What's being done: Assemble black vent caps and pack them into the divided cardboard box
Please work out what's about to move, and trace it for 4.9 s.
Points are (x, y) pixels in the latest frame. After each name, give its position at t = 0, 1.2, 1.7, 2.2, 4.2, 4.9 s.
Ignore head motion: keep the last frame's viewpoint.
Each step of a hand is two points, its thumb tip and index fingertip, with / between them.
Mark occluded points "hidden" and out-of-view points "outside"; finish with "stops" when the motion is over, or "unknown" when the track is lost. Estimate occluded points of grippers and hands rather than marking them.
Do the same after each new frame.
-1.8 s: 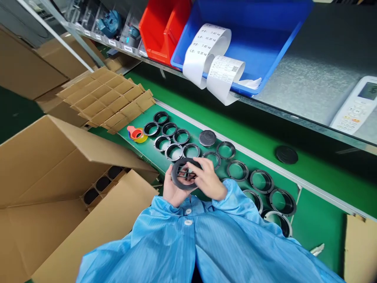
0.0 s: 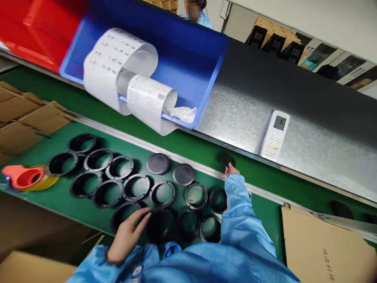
black round vent cap: (227, 160) outside outside (153, 206) outside outside
black round vent cap: (158, 164) (158, 164) (158, 164) (158, 164) hidden outside
left hand: (151, 218)/(152, 212) outside/(116, 260) (105, 257)/(124, 248) (123, 236)/(139, 228) (81, 277)/(59, 223) outside
right hand: (228, 158)/(228, 164) (135, 269)/(118, 260) outside/(117, 265) (154, 209)/(161, 182) unknown

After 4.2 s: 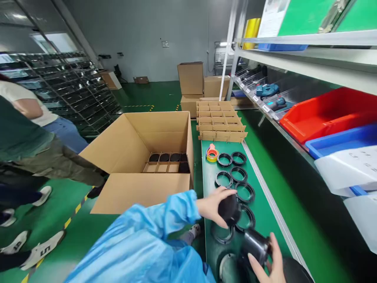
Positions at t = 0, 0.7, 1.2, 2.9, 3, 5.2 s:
black round vent cap: (296, 272) hidden hidden (296, 272) (293, 264) hidden
black round vent cap: (229, 209) (156, 159) (165, 168) hidden hidden (161, 155)
black round vent cap: hidden (166, 157) (169, 165) hidden hidden (171, 156)
left hand: (228, 233)/(236, 193) (157, 167)/(159, 156) (162, 175)/(167, 164) (194, 190)/(194, 191) (198, 195)/(199, 195) unknown

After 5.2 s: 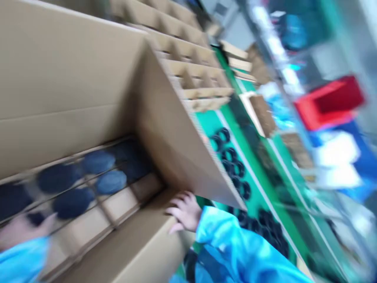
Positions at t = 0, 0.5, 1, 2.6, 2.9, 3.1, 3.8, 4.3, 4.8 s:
black round vent cap: hidden (316, 260) (316, 260) (313, 255) (309, 233) (323, 262) (342, 269) (350, 278) (342, 266)
black plastic mounting ring: (264, 228) (264, 228) (266, 226) hidden (285, 216) hidden hidden hidden hidden
right hand: (169, 241)/(167, 212) (213, 230)/(209, 210) (281, 248)/(282, 241) (318, 256)/(315, 256) (318, 243)/(312, 238) (335, 266)/(326, 254) outside/(353, 270) outside/(350, 271) (366, 278)/(340, 260)

